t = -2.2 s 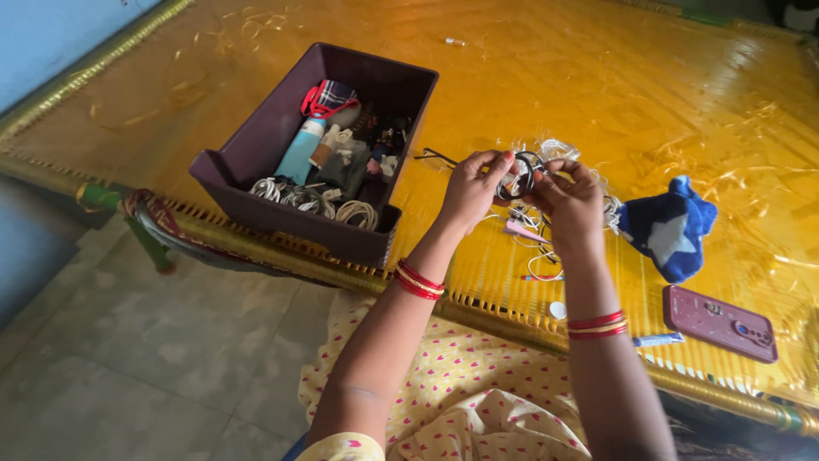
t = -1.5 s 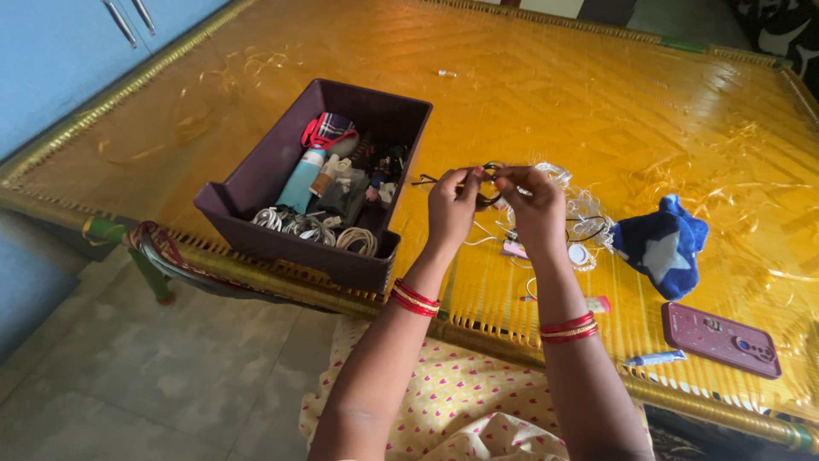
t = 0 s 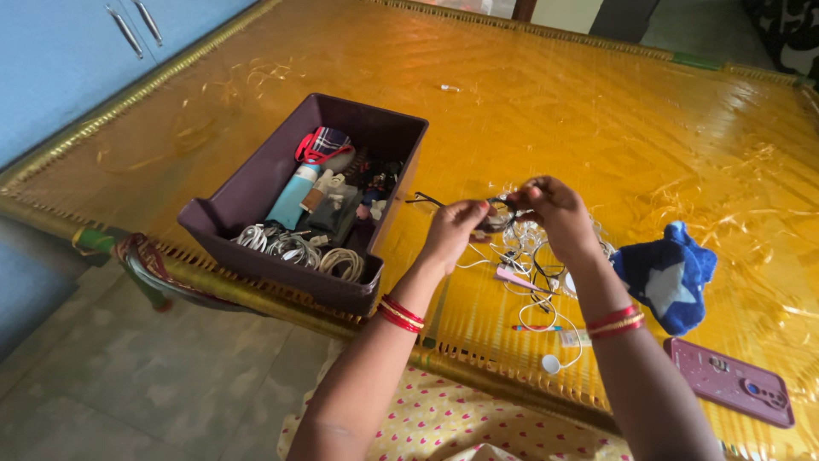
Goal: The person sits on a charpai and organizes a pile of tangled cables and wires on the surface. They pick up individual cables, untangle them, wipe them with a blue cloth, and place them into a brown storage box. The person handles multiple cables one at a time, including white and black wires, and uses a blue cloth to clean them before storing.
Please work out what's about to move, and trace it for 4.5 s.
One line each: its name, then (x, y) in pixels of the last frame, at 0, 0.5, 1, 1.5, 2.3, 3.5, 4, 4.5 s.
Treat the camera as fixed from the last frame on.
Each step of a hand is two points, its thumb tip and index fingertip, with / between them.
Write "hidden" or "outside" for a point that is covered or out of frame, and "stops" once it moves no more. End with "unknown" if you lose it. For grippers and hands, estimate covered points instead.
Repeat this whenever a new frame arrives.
black cable: (498, 214) (510, 228) (506, 230) (498, 228) (507, 225) (493, 226) stops
left hand: (485, 206)/(495, 216) (497, 223)/(505, 229) (496, 231)/(497, 219) (486, 226)/(482, 202) (491, 223)/(503, 211) (476, 230)/(490, 210) (483, 224)/(484, 219) (482, 225)/(475, 219)
right hand: (532, 188)/(525, 190) (546, 197)/(534, 193) (535, 201)/(523, 197) (531, 204)/(520, 199) (537, 206)/(524, 197) (527, 206)/(514, 202) (522, 207)/(509, 202) (519, 208)/(507, 201)

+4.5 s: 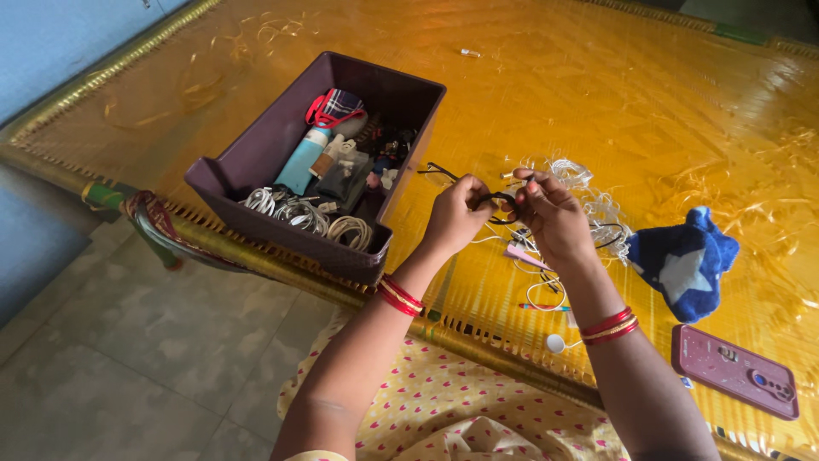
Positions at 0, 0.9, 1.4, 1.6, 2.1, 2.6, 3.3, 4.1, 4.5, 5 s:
black cable: (503, 207) (518, 211) (515, 209) (511, 206) (506, 201) (505, 195) (500, 189) (367, 195) (346, 225) (349, 226)
left hand: (492, 202)/(486, 195) (502, 202)/(512, 203) (486, 198)/(490, 192) (491, 193)/(497, 189) (492, 190)/(495, 180) (496, 194)/(496, 182) (490, 186)/(491, 175) (479, 172)/(489, 174) (473, 171)/(483, 168) (456, 170)/(464, 161)
right hand: (533, 185)/(521, 177) (540, 182)/(534, 174) (542, 181)/(535, 176) (534, 186)/(527, 178) (520, 192)/(510, 184) (517, 197)/(530, 183) (511, 199)/(517, 181) (374, 174)/(366, 161) (337, 215)/(330, 211) (375, 186)/(353, 181)

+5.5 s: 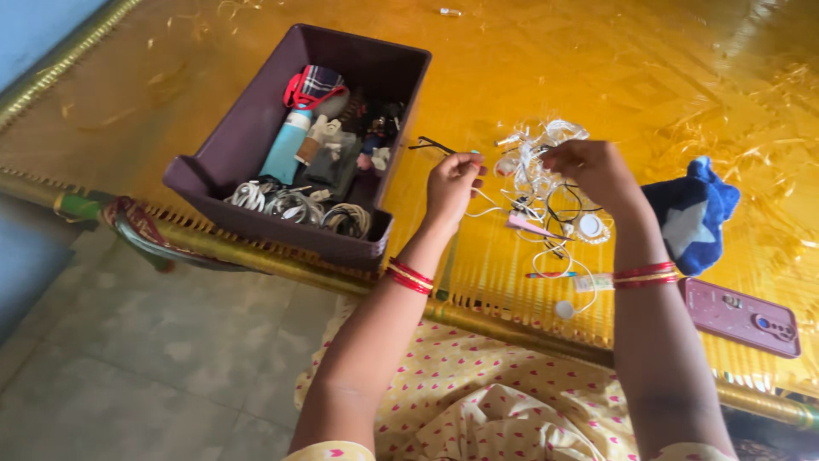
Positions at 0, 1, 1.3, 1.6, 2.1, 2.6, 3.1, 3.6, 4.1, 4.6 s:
white cable with round charging puck: (563, 254) (541, 163) (593, 100) (619, 96) (527, 143) (517, 156) (504, 127) (517, 131) (519, 127) (542, 121)
blue cloth with star pattern: (688, 218) (688, 218) (688, 218) (688, 218) (658, 208) (608, 151) (488, 181) (514, 194) (511, 199) (521, 184)
left hand: (477, 163)/(482, 159) (575, 176)/(567, 147) (539, 178)/(532, 181) (525, 167)/(516, 169) (510, 152)/(516, 139) (512, 158)/(525, 134) (451, 131)/(493, 120) (502, 147)/(512, 123) (509, 150)/(516, 120) (506, 143)/(517, 142)
right hand: (553, 164)/(548, 157) (586, 133)/(584, 136) (682, 94)/(678, 95) (721, 70)/(711, 72) (655, 165)/(693, 145) (633, 135)/(649, 106) (505, 189)/(485, 157) (523, 160)/(513, 154) (509, 180)/(511, 160) (526, 166)/(526, 152)

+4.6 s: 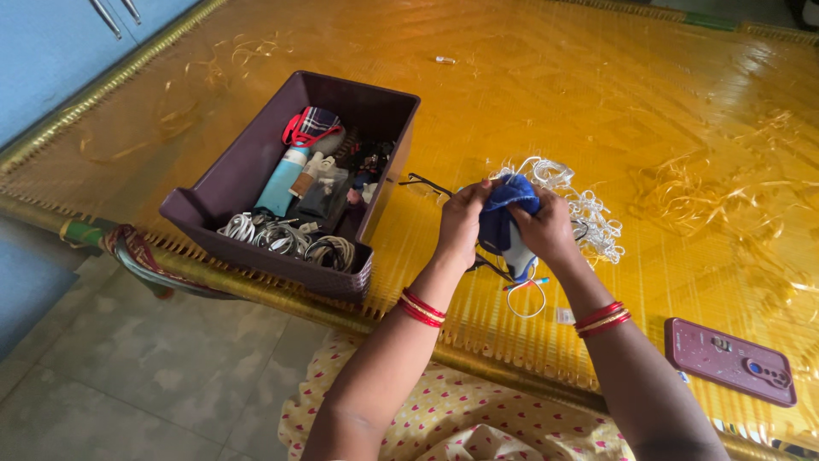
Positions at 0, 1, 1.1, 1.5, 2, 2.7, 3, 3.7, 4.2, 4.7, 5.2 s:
white cable with round charging puck: (527, 163) (511, 166) (510, 182) (520, 182) (501, 203) (504, 142) (494, 144) (474, 175) (484, 199) (491, 206) (415, 238)
blue cloth with star pattern: (507, 223) (550, 184) (545, 181) (552, 184) (522, 194) (579, 190) (532, 217) (503, 220) (509, 208) (512, 200) (504, 208)
left hand: (489, 184)/(500, 183) (485, 191)/(482, 188) (491, 194)/(488, 189) (482, 195)/(481, 190) (512, 211)/(503, 204) (440, 174)/(449, 178) (473, 190)/(439, 151) (457, 179)/(470, 179) (481, 206)/(480, 210) (486, 200)/(484, 201) (502, 204)/(493, 205)
right hand: (509, 206)/(509, 192) (557, 190)/(573, 158) (553, 187)/(556, 143) (572, 191)/(566, 166) (525, 204)/(519, 175) (585, 175)/(597, 158) (534, 190)/(534, 185) (512, 219)/(511, 190) (517, 212)/(498, 186) (523, 205)/(512, 178) (513, 207)/(513, 184)

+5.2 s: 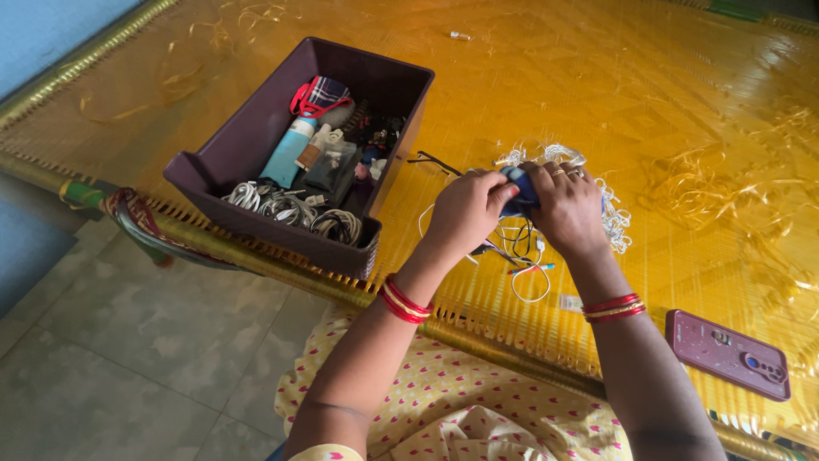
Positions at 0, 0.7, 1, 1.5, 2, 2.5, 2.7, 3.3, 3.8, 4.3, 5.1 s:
white cable with round charging puck: (424, 218) (477, 154) (430, 209) (429, 208) (431, 217) (489, 172) (486, 176) (495, 186) (499, 155) (505, 177) (496, 150)
blue cloth with star pattern: (521, 191) (536, 202) (534, 213) (534, 215) (538, 210) (534, 194) (521, 211) (530, 178) (537, 172) (532, 178) (557, 168)
left hand: (516, 187)/(507, 188) (481, 158)/(485, 152) (521, 206)/(521, 204) (514, 190)/(523, 173) (505, 185)/(504, 169) (502, 170)/(498, 166) (510, 176)/(506, 175) (475, 177)/(480, 141) (474, 155)/(486, 154) (515, 175)/(505, 160) (475, 148)/(479, 153)
right hand: (526, 192)/(529, 168) (559, 165)/(547, 163) (529, 173)/(525, 166) (537, 163)/(535, 157) (512, 189)/(518, 167) (532, 184)/(536, 155) (520, 189)/(524, 174) (537, 184)/(539, 157) (551, 180)/(550, 147) (539, 187)/(537, 152) (556, 175)/(569, 149)

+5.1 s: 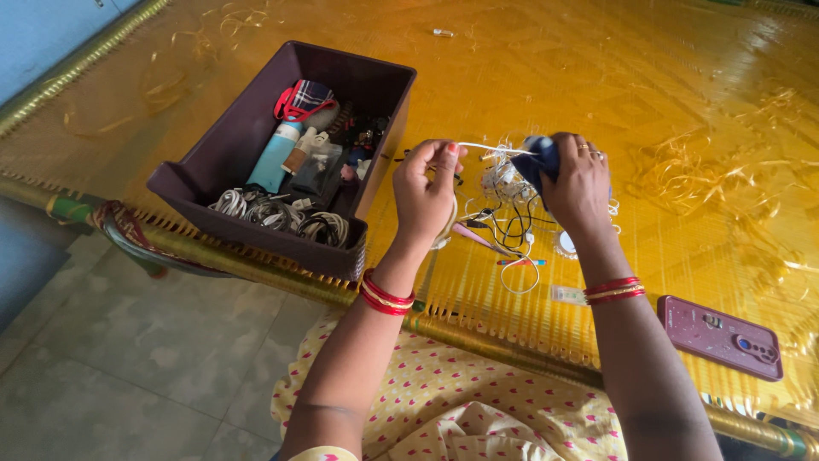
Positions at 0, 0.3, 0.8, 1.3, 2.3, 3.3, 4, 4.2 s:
white cable with round charging puck: (479, 147) (449, 153) (394, 216) (396, 227) (452, 163) (480, 168) (495, 173) (489, 188)
blue cloth with star pattern: (537, 163) (523, 192) (501, 212) (508, 197) (642, 148) (664, 213) stops
left hand: (455, 147)/(461, 151) (433, 148)/(424, 140) (490, 179)/(486, 168) (471, 167)/(474, 162) (464, 160)/(467, 159) (484, 187)/(498, 148) (501, 191)/(507, 154) (480, 162)/(473, 144)
right hand: (541, 168)/(552, 142) (527, 156)/(547, 145) (492, 210)/(500, 160) (502, 196)/(521, 151) (659, 142)/(681, 132) (502, 168)/(491, 165) (522, 156)/(508, 155) (511, 169)/(505, 165)

